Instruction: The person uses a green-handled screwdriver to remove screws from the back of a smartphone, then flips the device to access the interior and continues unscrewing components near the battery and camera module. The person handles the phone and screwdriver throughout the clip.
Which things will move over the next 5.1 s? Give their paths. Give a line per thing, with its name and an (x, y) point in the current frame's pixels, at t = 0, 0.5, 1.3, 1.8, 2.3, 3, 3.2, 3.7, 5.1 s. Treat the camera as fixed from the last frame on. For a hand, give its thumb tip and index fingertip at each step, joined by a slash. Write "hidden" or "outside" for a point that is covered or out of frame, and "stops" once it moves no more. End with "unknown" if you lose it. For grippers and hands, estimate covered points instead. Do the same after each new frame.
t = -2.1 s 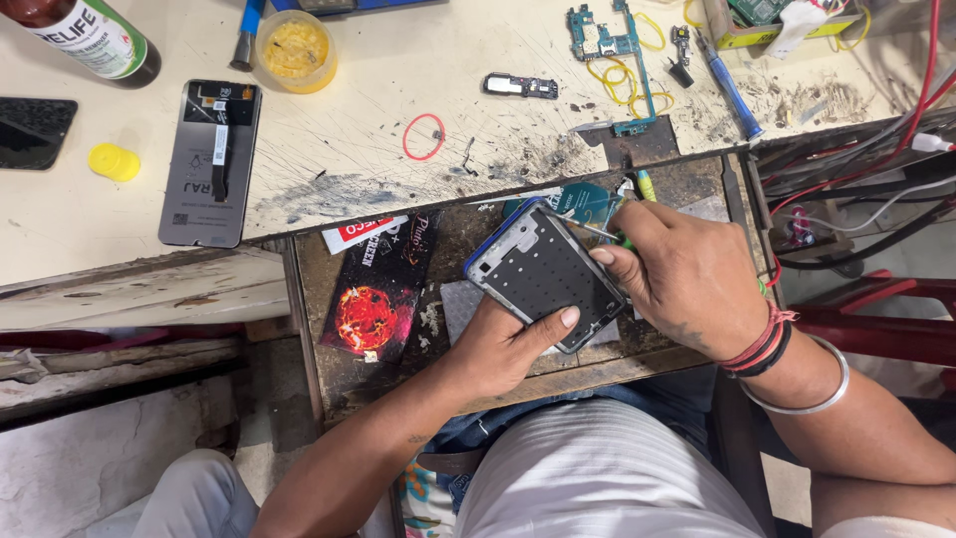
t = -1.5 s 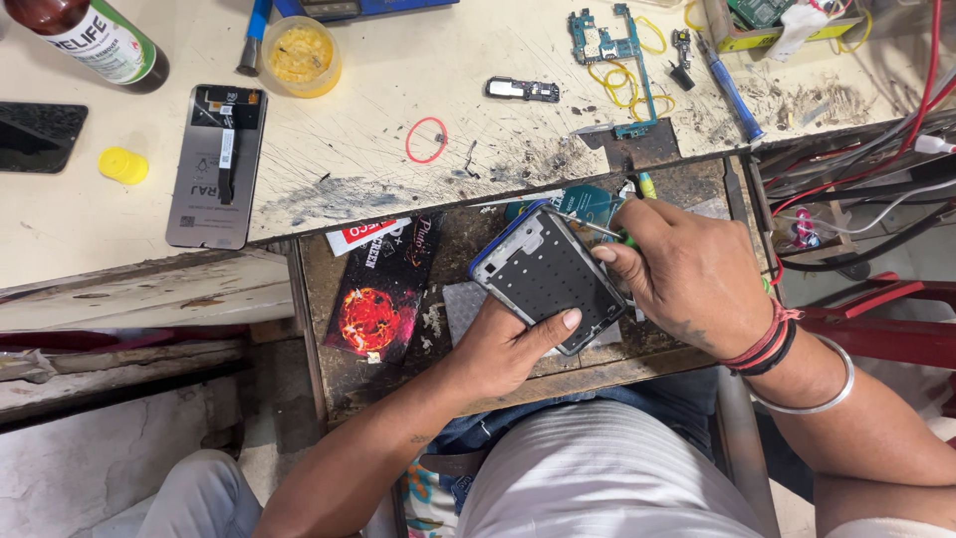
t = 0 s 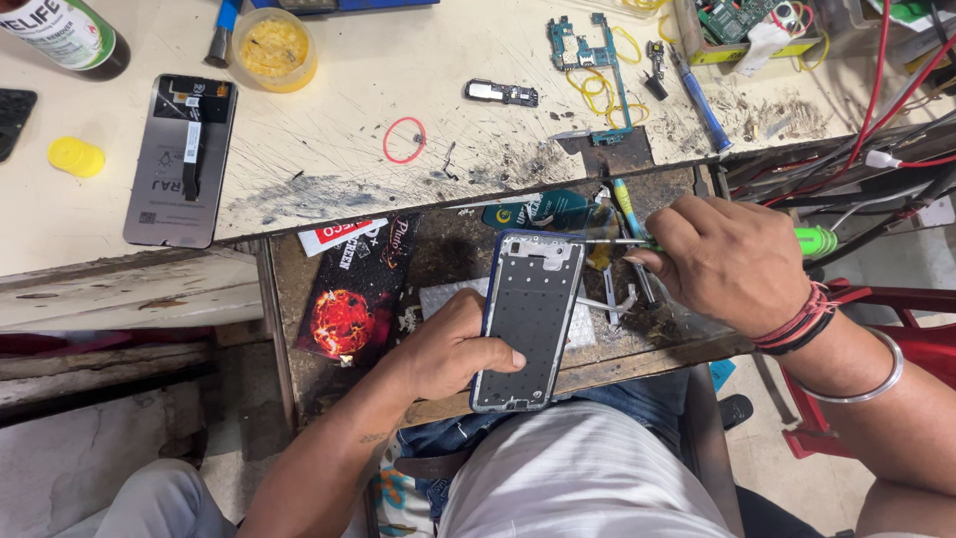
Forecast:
blue opened smartphone: (527, 321) (529, 323) (537, 335) (542, 338) (545, 340) (544, 339) (543, 338) (569, 361) (507, 258)
green-handled screwdriver: (705, 242) (711, 244) (701, 244) (693, 240) (689, 239) (683, 243) (681, 248) (676, 238) (674, 284)
left hand: (513, 362)/(530, 341) (515, 363)/(530, 341) (521, 377)/(519, 366) (524, 380)/(521, 370) (528, 380)/(523, 372) (529, 377)/(525, 367) (529, 377)/(525, 370) (544, 396)/(534, 392) (546, 282)/(558, 268)
right hand: (632, 259)/(672, 239) (630, 263)/(670, 241) (627, 268)/(662, 241) (621, 267)/(654, 245) (613, 266)/(651, 244) (608, 264)/(640, 243) (608, 265)/(640, 245) (613, 243)/(644, 226) (631, 274)/(630, 250)

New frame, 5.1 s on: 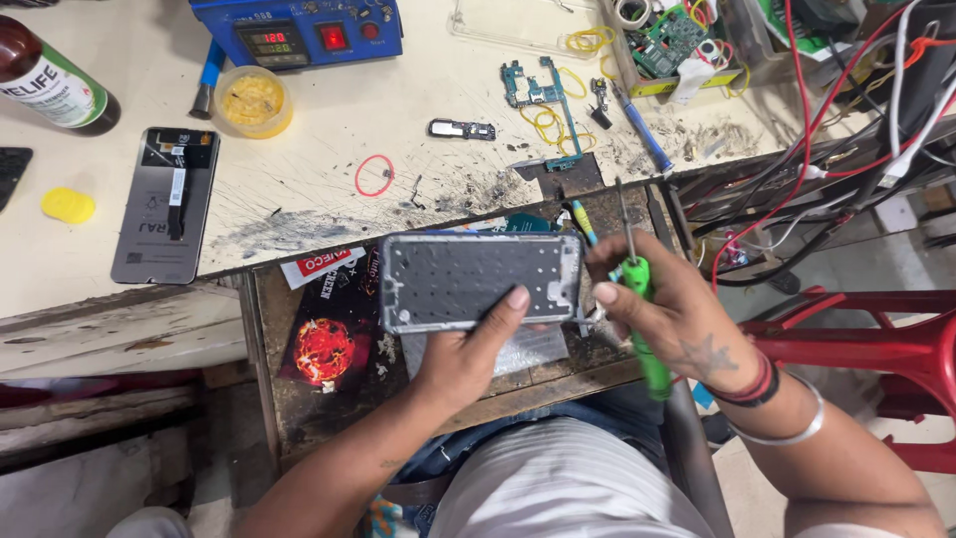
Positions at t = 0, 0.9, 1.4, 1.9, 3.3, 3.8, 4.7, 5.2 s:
blue opened smartphone: (481, 281) (469, 312) (469, 308) (468, 305) (480, 305) (482, 306) (489, 306) (492, 308)
green-handled screwdriver: (639, 296) (653, 336) (655, 335) (658, 334) (669, 321) (666, 318) (655, 311) (649, 311)
left hand: (519, 301)/(530, 287) (499, 327)/(504, 320) (498, 327)/(505, 317) (496, 328)/(503, 317) (504, 337)/(512, 322) (507, 338)/(515, 322) (515, 339)/(521, 323) (517, 340)/(526, 325)
right hand: (598, 289)/(597, 267) (595, 328)/(619, 314) (596, 329)/(624, 314) (599, 328)/(625, 312) (605, 327)/(634, 306) (599, 327)/(630, 306) (590, 322)/(620, 300) (585, 321)/(615, 300)

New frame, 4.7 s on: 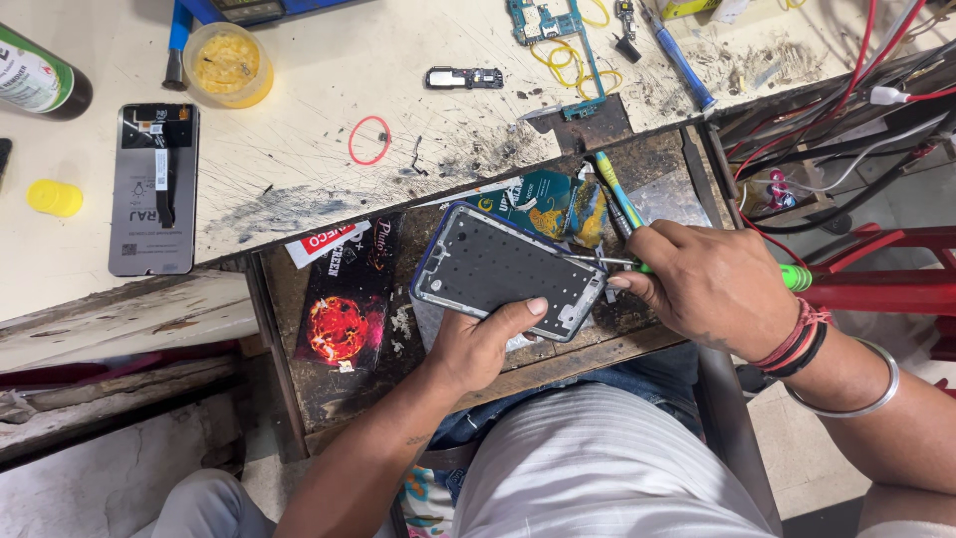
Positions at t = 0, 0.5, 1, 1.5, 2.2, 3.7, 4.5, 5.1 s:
blue opened smartphone: (508, 272) (511, 274) (516, 275) (521, 277) (530, 279) (542, 284) (545, 289) (555, 295)
green-handled screwdriver: (690, 269) (683, 269) (676, 266) (671, 264) (662, 256) (651, 242) (654, 240) (667, 238)
left hand: (536, 305)/(542, 287) (539, 306)/(548, 290) (543, 308)/(552, 297) (548, 309)/(558, 295) (554, 312)/(564, 292) (562, 315)/(567, 288) (561, 323)/(569, 295) (566, 330)/(581, 309)
right hand: (617, 283)/(650, 258) (611, 283)/(644, 258) (605, 280)/(643, 255) (602, 279)/(638, 252) (594, 271)/(621, 239) (586, 249)/(608, 223) (588, 247)/(616, 222) (599, 239)/(630, 217)

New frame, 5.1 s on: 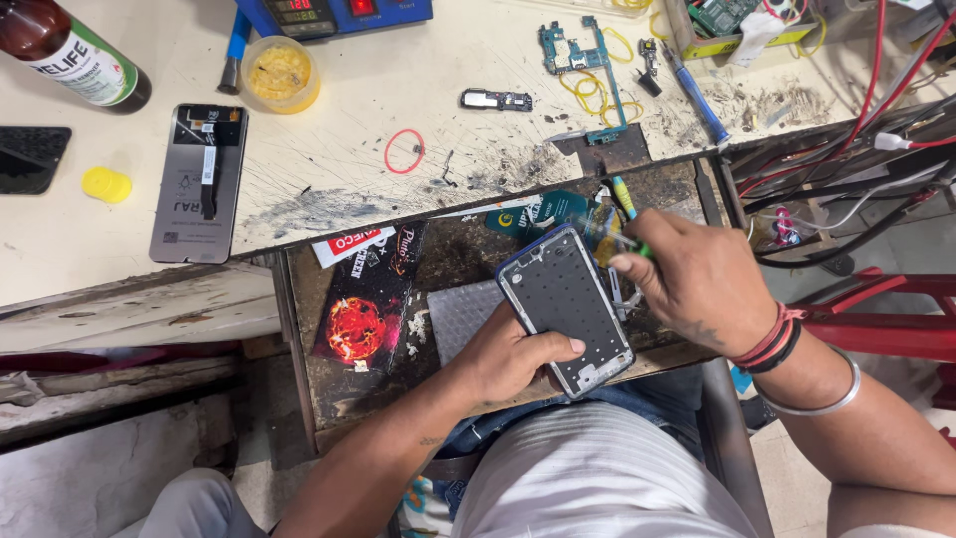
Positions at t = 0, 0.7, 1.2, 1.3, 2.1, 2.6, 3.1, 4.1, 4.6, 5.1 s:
blue opened smartphone: (566, 311) (545, 291) (500, 340) (491, 341) (506, 311) stops
green-handled screwdriver: (677, 263) (701, 268) (758, 294) (762, 297) (746, 377) (701, 436) (749, 397) (777, 364) (717, 407) (714, 391)
left hand: (573, 347)/(589, 328) (570, 329)/(579, 305) (511, 357)/(542, 379) (501, 355)/(538, 383) (581, 455)/(561, 381) (571, 486)/(557, 474) (442, 514)/(465, 487) (248, 428)/(203, 417) (602, 448)/(597, 417) (505, 395)/(506, 351)
right hand: (612, 260)/(642, 241) (652, 250)/(674, 239) (731, 282)/(741, 294) (736, 289)/(746, 300) (674, 390)/(700, 356) (633, 475)/(636, 431) (696, 405)/(713, 378) (732, 373)/(748, 356) (650, 433)/(642, 389) (655, 406)/(662, 369)

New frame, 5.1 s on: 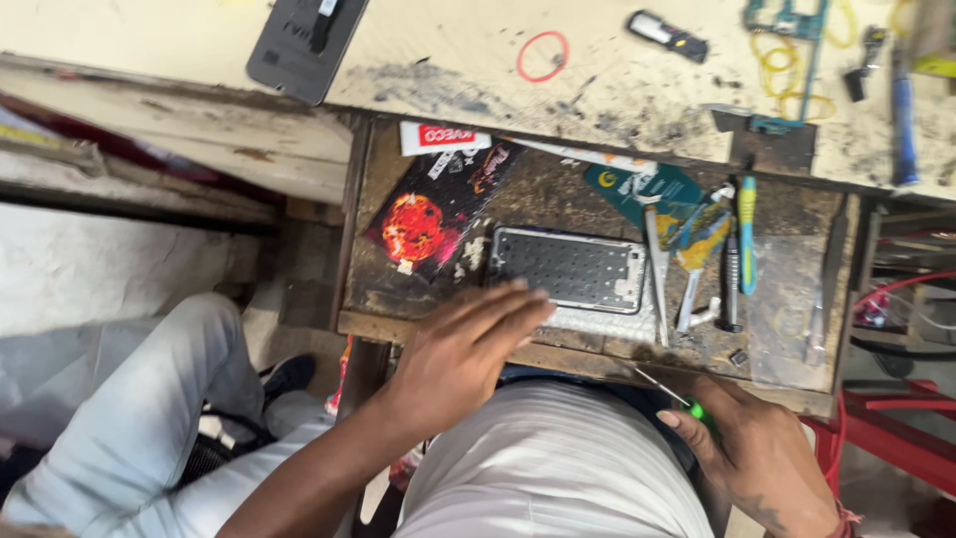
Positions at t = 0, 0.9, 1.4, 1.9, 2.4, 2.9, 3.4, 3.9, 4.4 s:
blue opened smartphone: (568, 271) (558, 277) (602, 345) (680, 274) (631, 225) (612, 218) (606, 218) (606, 228) (607, 230)
green-handled screwdriver: (724, 430) (719, 399) (696, 383) (767, 366) (769, 423) (721, 401) (753, 377) (745, 370) (745, 370)
left hand: (523, 348)/(543, 308) (536, 323)/(535, 226) (565, 352)/(575, 290) (623, 318)/(653, 268) (636, 242)/(656, 187) (630, 250)/(630, 167) (634, 247)/(635, 191) (632, 255)/(633, 208) (631, 254)/(634, 208)
right hand: (658, 418)/(681, 387) (659, 375)/(681, 352) (641, 364)/(650, 333) (733, 326)/(731, 321) (787, 396)/(761, 378) (726, 410)/(703, 369) (723, 362)/(749, 324) (711, 346)/(736, 318) (710, 344)/(736, 318)

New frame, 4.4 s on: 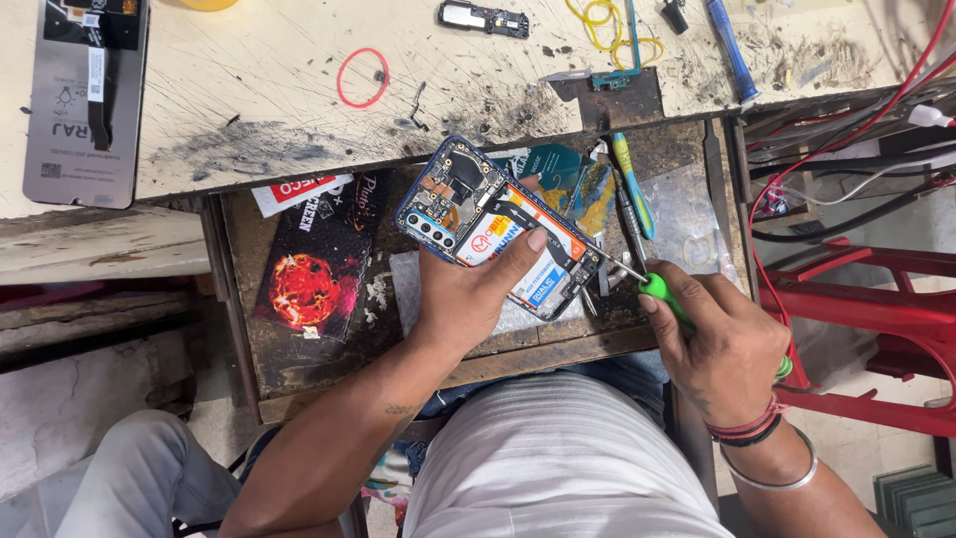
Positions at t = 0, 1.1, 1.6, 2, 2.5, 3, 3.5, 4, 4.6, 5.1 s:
blue opened smartphone: (500, 229) (501, 229) (504, 236) (505, 234) (508, 236) (510, 237) (513, 239) (515, 240) (523, 248) (524, 248)
green-handled screwdriver: (680, 306) (678, 301) (687, 292) (668, 300) (668, 298) (665, 296) (664, 293) (660, 291) (670, 276) (654, 287)
left hand: (539, 237)/(527, 190) (540, 238)/(528, 191) (543, 243)/(531, 197) (544, 244)/(531, 199) (545, 246)/(534, 200) (548, 249)/(534, 199) (552, 253)/(537, 204) (554, 251)/(545, 210) (559, 259)/(551, 218) (559, 262)/(554, 219)
right hand: (643, 293)/(656, 261) (640, 290)/(653, 258) (650, 279)/(663, 249) (634, 292)/(642, 261) (632, 288)/(641, 254) (630, 287)/(641, 252) (627, 284)/(639, 250) (624, 281)/(636, 245) (635, 264)/(646, 233) (619, 276)/(629, 244)

